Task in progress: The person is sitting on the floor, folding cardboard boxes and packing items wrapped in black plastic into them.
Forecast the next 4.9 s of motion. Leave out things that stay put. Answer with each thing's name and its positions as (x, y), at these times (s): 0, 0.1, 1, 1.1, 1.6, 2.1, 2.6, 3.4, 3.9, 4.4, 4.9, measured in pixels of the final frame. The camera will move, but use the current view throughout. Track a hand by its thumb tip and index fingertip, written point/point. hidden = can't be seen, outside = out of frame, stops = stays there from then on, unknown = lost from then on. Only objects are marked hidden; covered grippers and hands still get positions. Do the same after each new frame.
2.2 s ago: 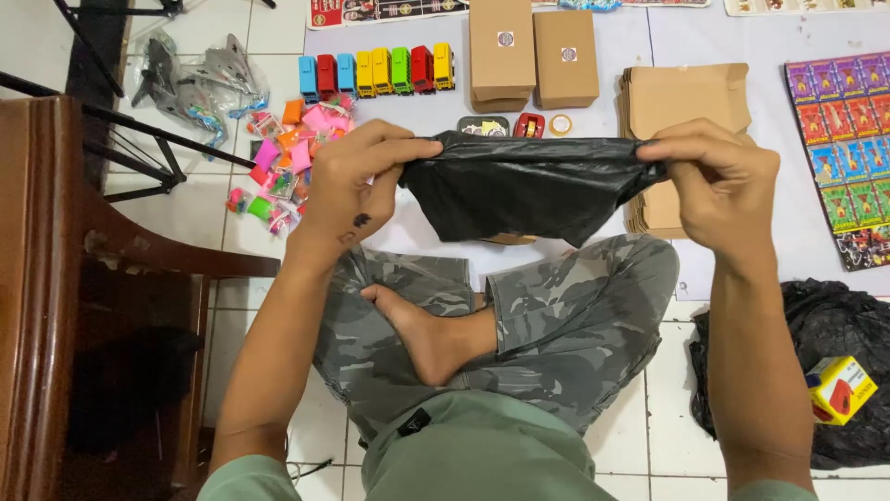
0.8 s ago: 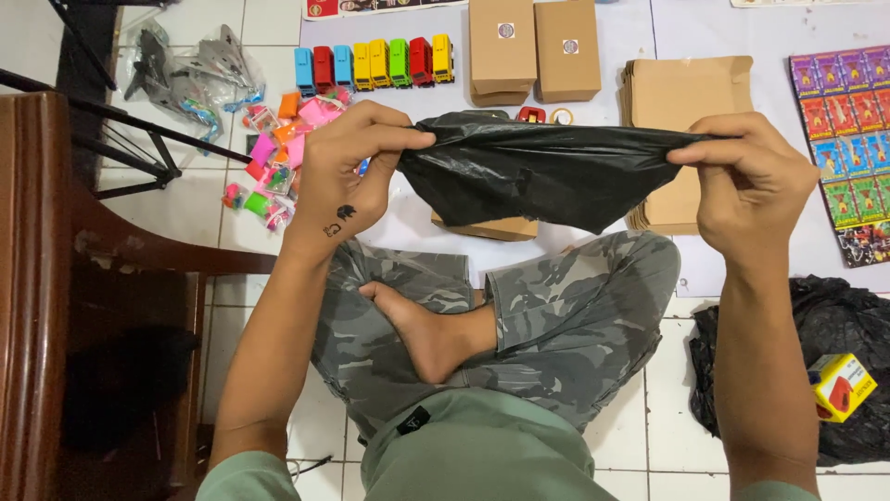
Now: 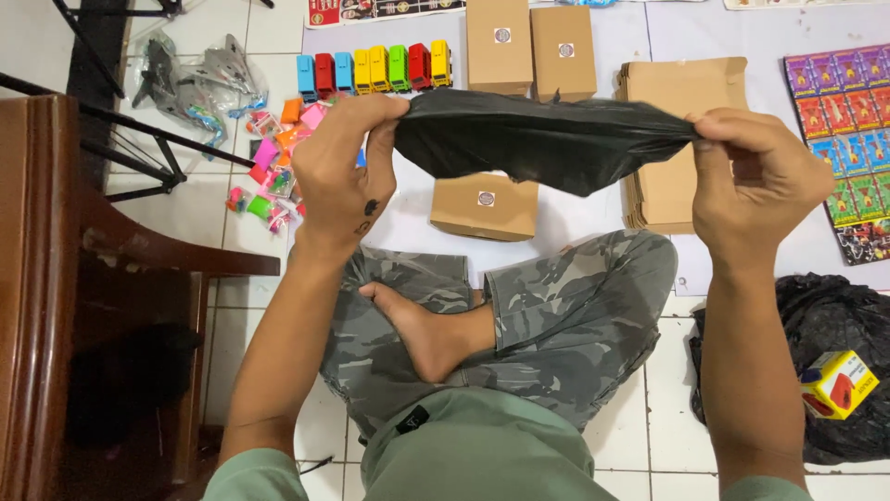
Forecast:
black plastic-wrapped package: (542, 139) (543, 136) (522, 172) (525, 186) (497, 179) (472, 148) (474, 156) (452, 166) (461, 183) (452, 195) (492, 193)
left hand: (388, 119)/(396, 103) (394, 117)/(391, 106) (430, 134)/(443, 142) (453, 144)/(460, 151) (432, 116)/(407, 47) (461, 193)/(421, 156) (453, 183)/(432, 149) (498, 185)/(458, 157) (489, 196)/(460, 160) (468, 211)/(456, 175) (487, 213)/(494, 177)
right hand: (695, 125)/(703, 123) (702, 126)/(712, 126) (625, 204)/(630, 168) (585, 209)/(618, 155) (535, 155)/(541, 210) (514, 153)/(496, 177) (508, 178)/(503, 142) (460, 214)/(482, 153) (469, 235)/(494, 169) (475, 245)/(494, 166) (492, 229)/(525, 167)

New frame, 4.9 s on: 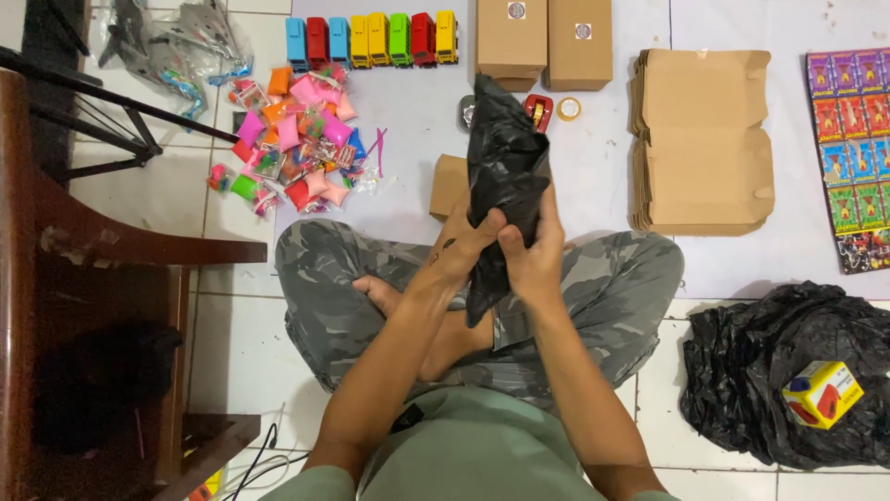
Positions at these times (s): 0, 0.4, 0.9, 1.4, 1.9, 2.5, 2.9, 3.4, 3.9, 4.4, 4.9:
black plastic-wrapped package: (502, 188) (571, 188) (651, 206) (534, 205) (489, 180) (472, 198) (477, 199) (477, 195) (484, 195) (506, 198) (500, 196)
brown cardboard box with round logo: (453, 188) (453, 188) (453, 188) (504, 156) (503, 149) (497, 167) (498, 179) stops
left hand: (496, 210)/(504, 168) (576, 204)/(556, 175) (446, 238)/(459, 181) (470, 172)/(465, 152) (475, 150)/(468, 139) (493, 149)/(477, 139) (463, 149)/(431, 130) (444, 196)/(438, 175) (469, 218)/(478, 167) stops
right hand: (502, 231)/(539, 161) (562, 216)/(570, 186) (640, 236)/(645, 205) (540, 239)/(547, 178) (498, 201)/(487, 151) (480, 215)/(470, 170) (482, 221)/(468, 169) (469, 214)/(471, 161) (482, 215)/(481, 172) (551, 224)/(548, 219) (528, 220)/(535, 220)

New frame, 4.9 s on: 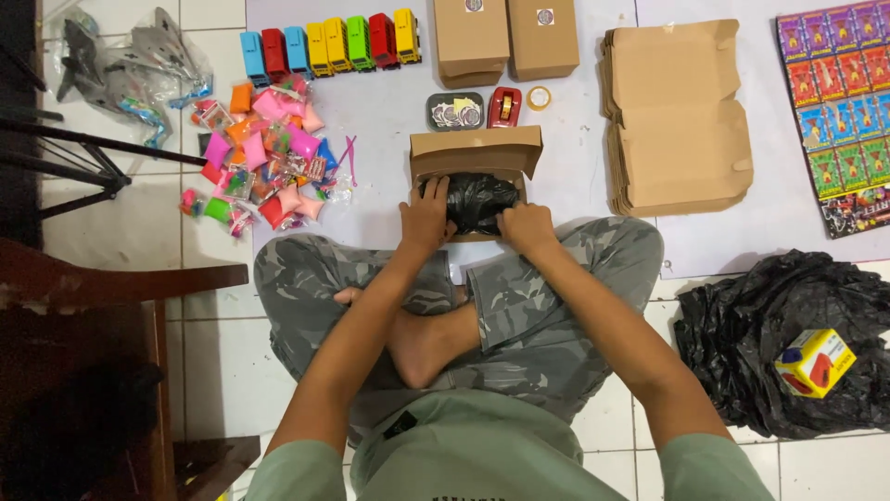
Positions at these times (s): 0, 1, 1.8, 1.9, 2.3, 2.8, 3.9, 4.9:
black plastic-wrapped package: (477, 203) (470, 205) (482, 198) (483, 203) (491, 207) (495, 211) (516, 215) (564, 238)
brown cardboard box with round logo: (473, 186) (471, 180) (488, 160) (490, 161) (500, 169) (503, 171) (519, 207) (525, 231)
left hand: (448, 223)/(445, 177) (435, 180)/(417, 161) (389, 182)/(383, 140) (398, 189)/(388, 159) (402, 200)/(410, 191) (396, 198)/(403, 188) (389, 201)/(398, 153) (438, 247)/(381, 185)
right hand: (508, 225)/(515, 224) (517, 183)/(524, 164) (574, 146)/(565, 135) (580, 144)/(566, 135) (603, 143)/(577, 140) (621, 150)/(590, 139) (674, 205)/(608, 171) (678, 254)/(638, 207)

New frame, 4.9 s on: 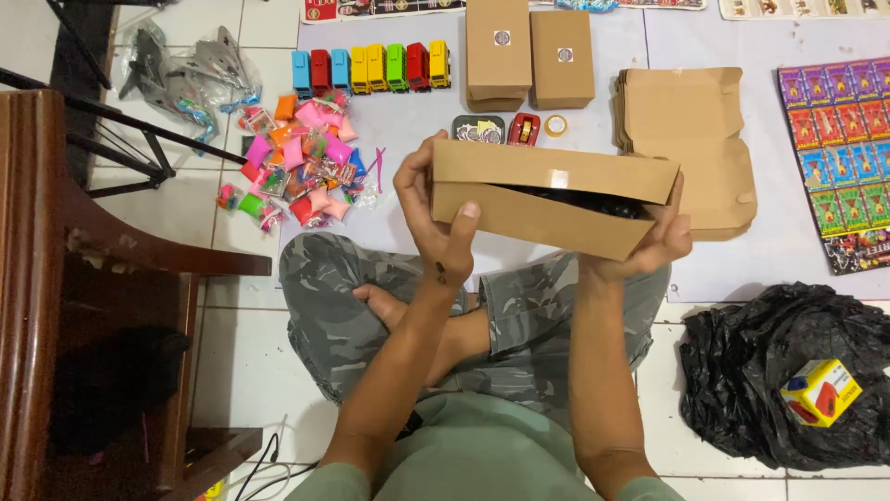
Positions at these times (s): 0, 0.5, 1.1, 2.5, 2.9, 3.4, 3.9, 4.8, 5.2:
brown cardboard box with round logo: (549, 195) (555, 196) (546, 201) (597, 121) (622, 108) (620, 110) (619, 113) (604, 126) (586, 126)
left hand: (473, 202)/(426, 149) (456, 193)/(412, 131) (503, 231)/(474, 158) (520, 145)/(507, 141) (507, 144)/(500, 148) (508, 152)/(511, 156) (512, 161)/(511, 162) (509, 175)/(508, 178) (498, 178)/(490, 174)
right hand: (687, 223)/(650, 182) (691, 223)/(678, 158) (659, 202)/(654, 136) (593, 155)/(611, 147) (613, 146)/(629, 145) (616, 145)/(634, 143) (616, 148)/(635, 145) (602, 163)/(620, 158) (588, 164)/(606, 160)

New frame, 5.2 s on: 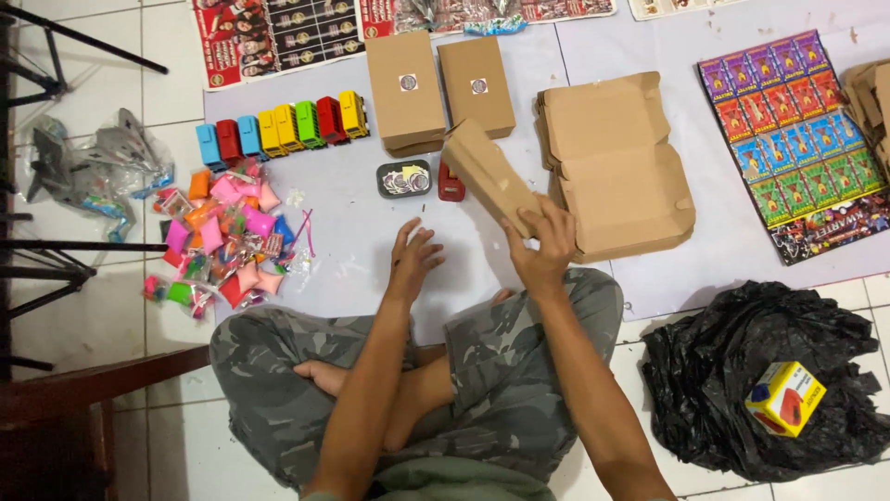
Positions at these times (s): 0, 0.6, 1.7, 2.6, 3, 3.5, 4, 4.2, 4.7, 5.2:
black plastic-wrapped package: hidden hidden (351, 289) (323, 266) (232, 255) (301, 254) (307, 251) (299, 249) (300, 250) (310, 253)
brown cardboard box with round logo: (494, 178) (388, 253) (427, 255) (396, 216) (253, 214) (323, 221) (329, 220) (322, 216) (323, 218) (336, 222)
left hand: (424, 229)/(419, 221) (395, 276)/(348, 226) (352, 333)/(346, 284) (293, 301)/(281, 271) (210, 293)/(197, 267) (275, 291)/(276, 269) (280, 287)/(284, 259) (272, 282)/(276, 251) (273, 282)/(277, 250) (282, 280)/(286, 249)
right hand: (503, 216)/(519, 212) (408, 318)/(426, 282) (357, 373)/(362, 305) (322, 363)/(319, 311) (403, 290)/(390, 274) (432, 169)/(434, 164) (426, 169)/(437, 167) (441, 171)/(440, 162) (443, 175)/(442, 167) (448, 171)/(445, 167)

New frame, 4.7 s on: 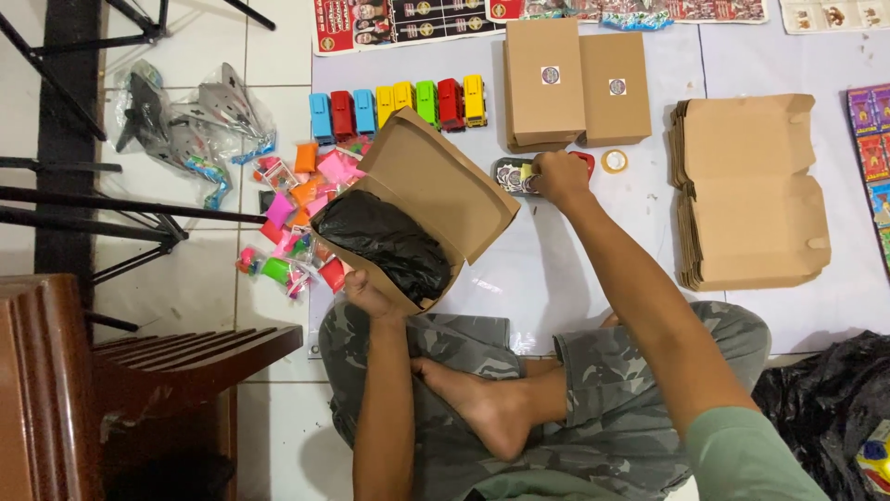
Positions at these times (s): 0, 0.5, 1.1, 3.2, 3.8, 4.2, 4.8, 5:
black plastic-wrapped package: (382, 244) (397, 250) (499, 261) hidden hidden hidden hidden hidden
brown cardboard box with round logo: (410, 213) (428, 221) (535, 218) (537, 323) (606, 347) (651, 431) (720, 487) (653, 410)
left hand: (351, 274)/(358, 240) (365, 274)/(373, 242) (478, 308)/(474, 248) (500, 357)/(492, 298) (528, 412)/(522, 320) outside/(415, 355) outside/(479, 408) (487, 461)/(417, 386)
right hand: (538, 183)/(537, 174) (552, 182)/(551, 177) (642, 322)/(651, 306) (613, 427)/(626, 362) (676, 422)/(717, 346) (754, 456)/(757, 344) outside/(865, 400) (785, 493)/(820, 397)

